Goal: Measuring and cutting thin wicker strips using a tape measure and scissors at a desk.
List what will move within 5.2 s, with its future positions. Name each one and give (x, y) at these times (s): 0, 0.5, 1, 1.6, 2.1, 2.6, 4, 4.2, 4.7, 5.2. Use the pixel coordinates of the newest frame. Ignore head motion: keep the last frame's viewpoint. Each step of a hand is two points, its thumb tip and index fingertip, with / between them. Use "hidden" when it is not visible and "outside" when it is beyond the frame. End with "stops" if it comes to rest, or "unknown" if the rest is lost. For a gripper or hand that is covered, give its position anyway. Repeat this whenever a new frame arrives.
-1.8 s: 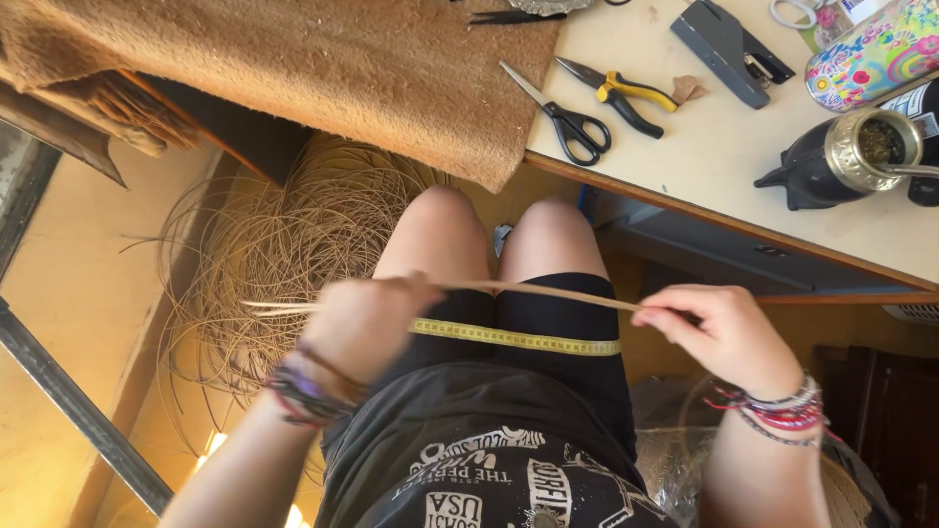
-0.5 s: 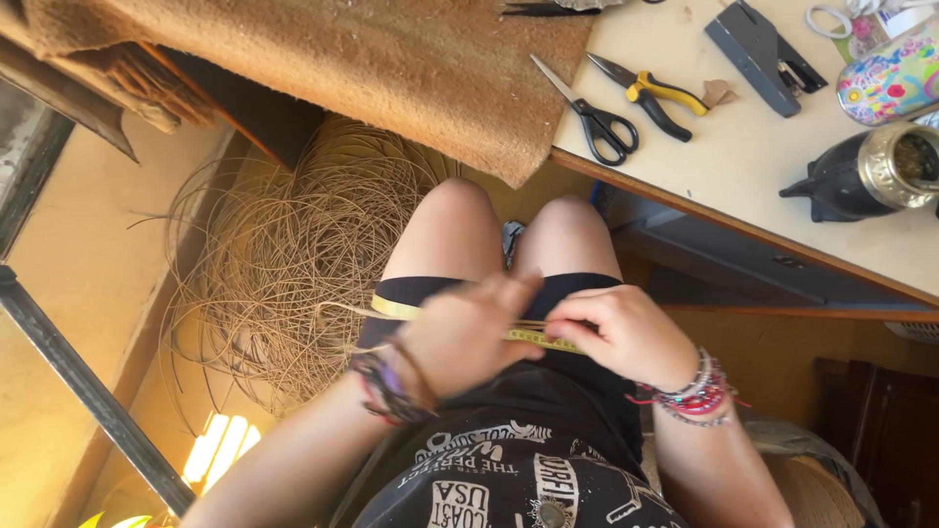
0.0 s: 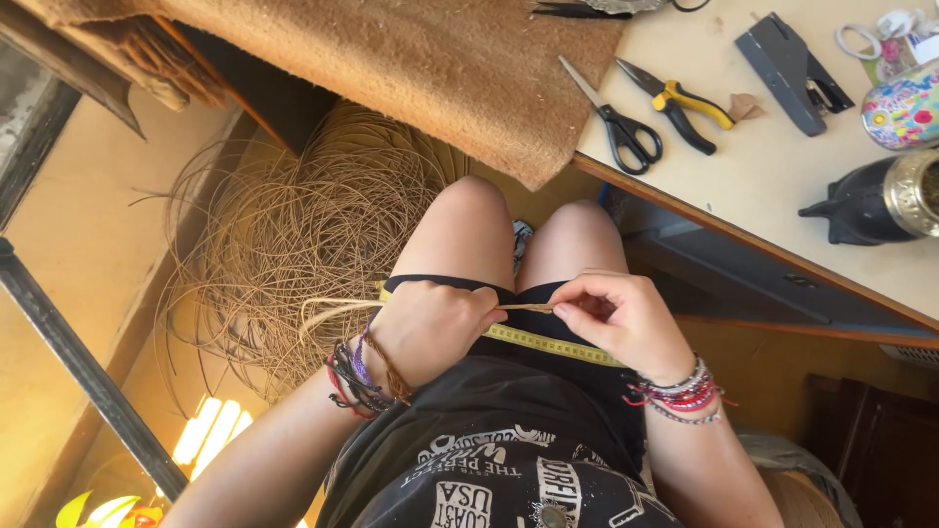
yellow tape measure: (506, 334) (506, 334) (535, 341) (578, 351) (582, 346) (579, 341) (573, 300) (566, 289) (608, 320) (591, 320)
thin wicker strips: (514, 307) (414, 219) (429, 236) (470, 238) (488, 239) (492, 243) (474, 225) (468, 223) (508, 248) (479, 243)
left hand: (498, 308)/(483, 312) (437, 306)/(431, 294) (531, 329)/(518, 323) (620, 335)/(598, 331) (585, 356)/(586, 348) (591, 354)/(586, 345) (565, 277)/(560, 294) (507, 236)/(505, 258) (489, 239)/(455, 239) (575, 303)/(559, 297)
right hand: (556, 311)/(549, 307) (534, 277)/(533, 276) (577, 317)/(576, 312) (622, 342)/(615, 341) (635, 335)/(635, 339) (624, 327)/(627, 332) (600, 314)/(595, 296) (649, 335)/(637, 338) (666, 342)/(656, 343) (634, 326)/(621, 322)

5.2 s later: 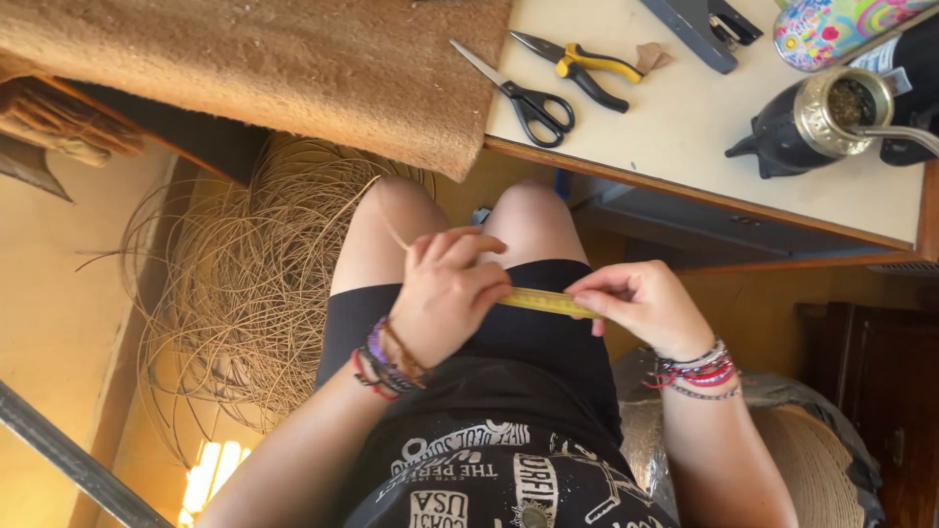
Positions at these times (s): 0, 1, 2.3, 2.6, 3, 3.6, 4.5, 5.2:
black-handled scissors: (516, 94) (516, 94) (516, 94) (516, 94) (516, 94) (522, 109) (506, 306) (488, 299)
yellow tape measure: (540, 301) (539, 298) (540, 312) (482, 293) (524, 288) stops
thin wicker strips: (408, 246) (461, 280) (427, 283) (405, 342) (488, 265) (467, 174) (492, 279) (462, 217)
left hand: (515, 288)/(499, 285) (456, 279)/(446, 279) (534, 312)/(519, 307) (508, 313)/(502, 315) (483, 270)/(477, 271) (445, 186)/(445, 191) (491, 297)/(492, 321) (433, 232)/(446, 261)
right hand: (579, 300)/(567, 298) (622, 315)/(611, 312) (546, 310)/(546, 309) (524, 307)/(523, 313) (534, 241)/(525, 229) (550, 163)/(554, 119) (505, 356)/(504, 335) (525, 327)/(512, 284)

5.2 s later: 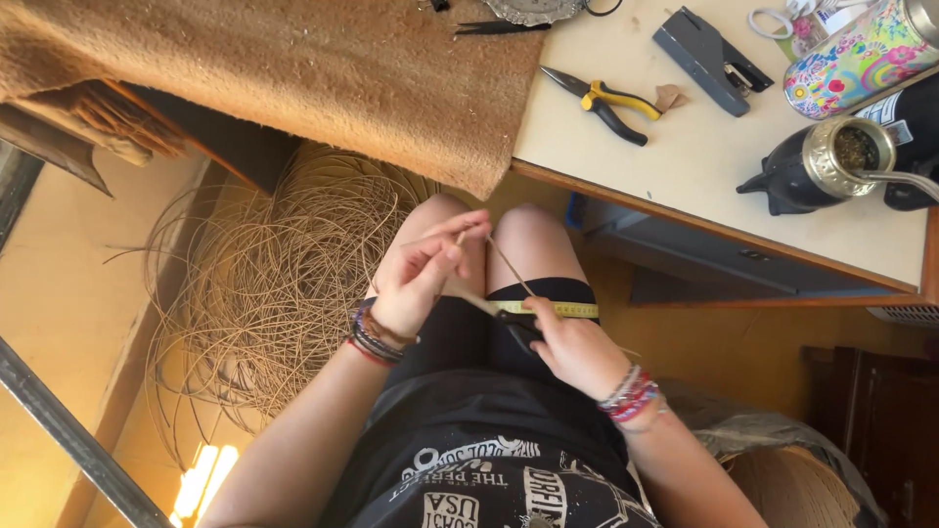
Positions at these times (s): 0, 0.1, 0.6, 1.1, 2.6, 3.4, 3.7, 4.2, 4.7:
black-handled scissors: (506, 317) (499, 327) (509, 339) stops
thin wicker strips: (489, 238) (498, 246) (538, 257) (523, 277) (498, 253) (506, 299) (498, 321) (552, 326) (490, 274)
left hand: (461, 250)/(471, 278) (480, 256)/(489, 286) (521, 265)/(531, 277) (529, 274)/(533, 271) (412, 252)/(385, 268) (471, 316)/(457, 247) (521, 310)/(511, 300) (559, 353)/(538, 275) (443, 303)/(419, 274)
right hand: (537, 349)/(526, 306) (529, 345)/(521, 323) (557, 276)/(528, 292) (528, 306)/(520, 345) (698, 312)/(685, 318) (651, 321)/(643, 320) (609, 327)/(603, 322) (595, 332)/(598, 331) (666, 326)/(654, 321)

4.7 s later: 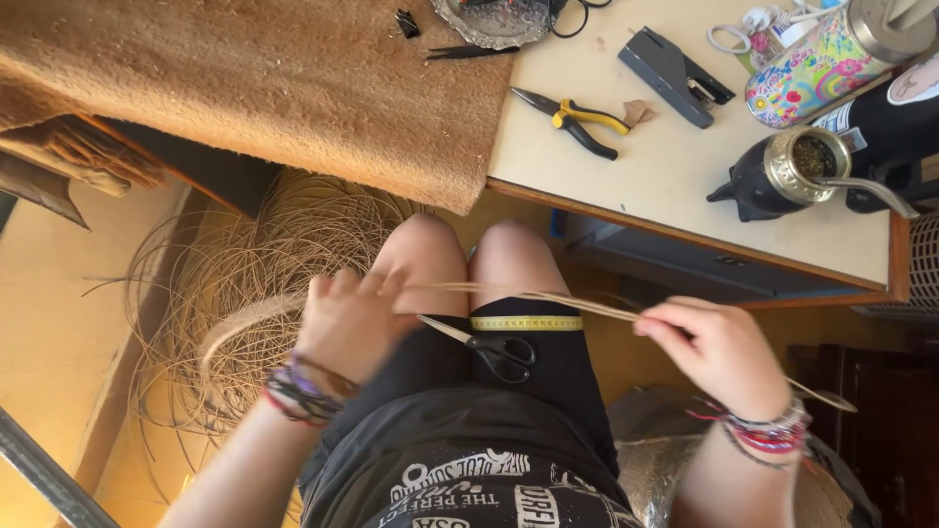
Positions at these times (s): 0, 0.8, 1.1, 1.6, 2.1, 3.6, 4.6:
black-handled scissors: (480, 345) (480, 345) (480, 345) (480, 345) (480, 345) (520, 349) (528, 337)
thin wicker strips: (469, 287) (518, 352) (453, 319) (519, 352) (521, 357) (472, 284) (501, 285)
left hand: (424, 318)/(399, 290) (514, 389)/(501, 302) (411, 336)/(420, 331) (509, 354)/(488, 359) (537, 382)/(522, 317) (454, 306)/(451, 321) (481, 325)/(492, 347)
right hand: (644, 331)/(633, 326) (556, 361)/(554, 360) (627, 350)/(616, 347) (559, 354)/(557, 356) (546, 362)/(546, 362) (535, 412)/(518, 362) (521, 392)/(514, 364)

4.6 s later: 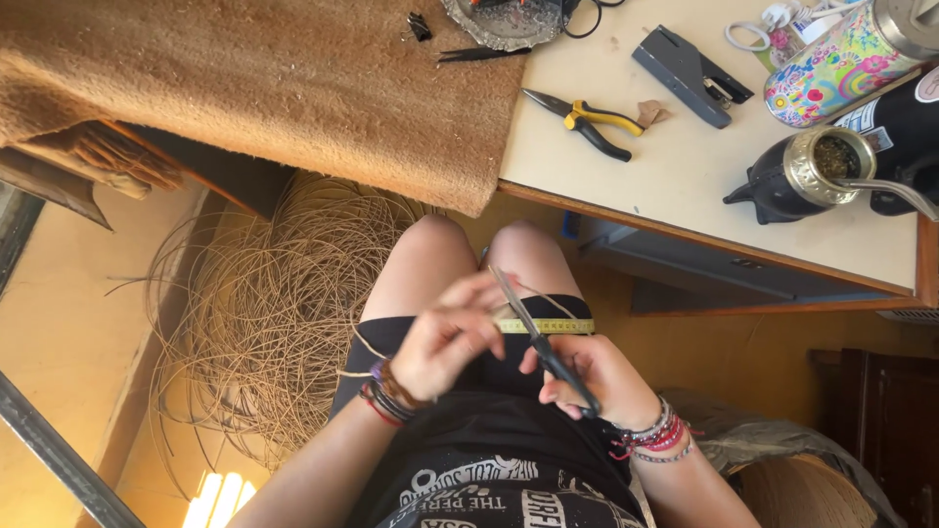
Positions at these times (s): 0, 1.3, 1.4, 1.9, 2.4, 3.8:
black-handled scissors: (540, 343) (502, 373) stops
thin wicker strips: (514, 289) (513, 274) (517, 274) (473, 271) (494, 320) (514, 305)
left hand: (493, 329)/(504, 351) (512, 279)/(540, 271) (516, 279)/(542, 279) (361, 198)/(381, 219) (472, 307)/(439, 248) (427, 308)/(399, 285)
right hand: (533, 396)/(527, 368) (510, 323)/(501, 335) (508, 325)/(501, 334) (555, 314)/(554, 337) (598, 343)/(580, 333) (644, 338)/(651, 352)

